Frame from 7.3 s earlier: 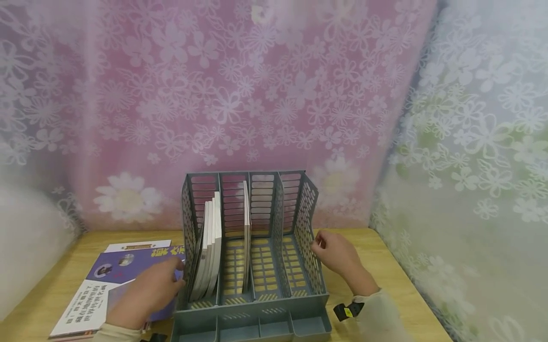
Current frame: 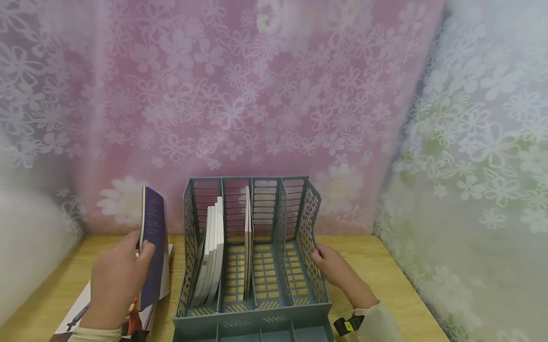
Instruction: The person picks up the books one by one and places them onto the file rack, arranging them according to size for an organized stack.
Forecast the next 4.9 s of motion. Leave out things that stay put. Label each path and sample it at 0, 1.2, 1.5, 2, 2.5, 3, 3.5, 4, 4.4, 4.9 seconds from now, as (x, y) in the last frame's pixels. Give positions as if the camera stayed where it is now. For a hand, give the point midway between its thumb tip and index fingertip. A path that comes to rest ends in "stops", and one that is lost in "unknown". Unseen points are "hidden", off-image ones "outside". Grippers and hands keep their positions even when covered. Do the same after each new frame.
purple and white book: (154, 247) (165, 251) (158, 259) (160, 262) (156, 260) (125, 218) (98, 218) (162, 228) (196, 224) (228, 243)
left hand: (153, 243) (171, 265) (172, 264) (165, 253) (164, 243) (136, 233) (114, 247) (163, 253) (200, 253) (237, 266)

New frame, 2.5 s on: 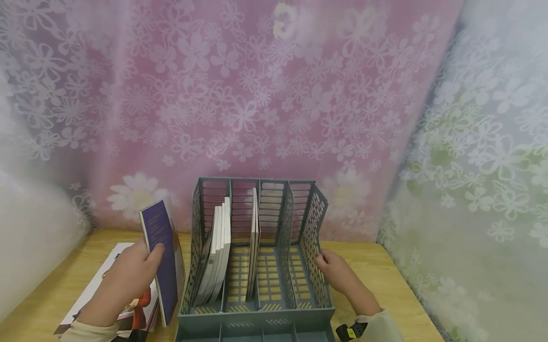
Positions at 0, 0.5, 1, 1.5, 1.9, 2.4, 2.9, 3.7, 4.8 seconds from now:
purple and white book: (164, 256) (136, 213) (114, 212) (173, 225) (204, 223) (235, 243) (245, 252) (245, 246) (253, 242)
left hand: (172, 240) (147, 229) (129, 241) (174, 248) (208, 251) (243, 266) (251, 271) (248, 253) (261, 256)

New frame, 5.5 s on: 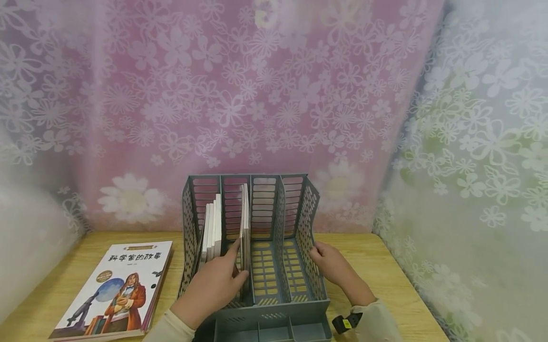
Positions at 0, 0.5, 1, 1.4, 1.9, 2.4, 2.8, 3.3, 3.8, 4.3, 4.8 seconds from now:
white illustrated book with blue back panel: (116, 288) (116, 288) (116, 288) (116, 288) (116, 288) (115, 287) (115, 287) (116, 288) (126, 277) (142, 237) (128, 228)
left hand: (253, 254) (193, 272) (195, 276) (195, 278) (177, 277) unknown

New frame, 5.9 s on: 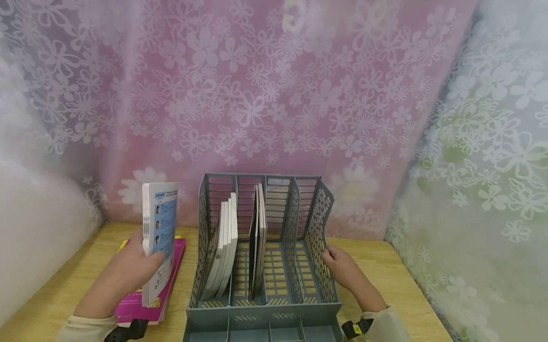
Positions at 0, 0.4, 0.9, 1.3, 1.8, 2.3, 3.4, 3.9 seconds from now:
white illustrated book with blue back panel: (159, 240) (148, 238) (155, 232) (150, 235) (164, 249) (168, 248) (133, 211) hidden
left hand: (165, 234) (165, 232) (163, 230) (164, 235) (173, 244) (181, 244) (130, 212) unknown

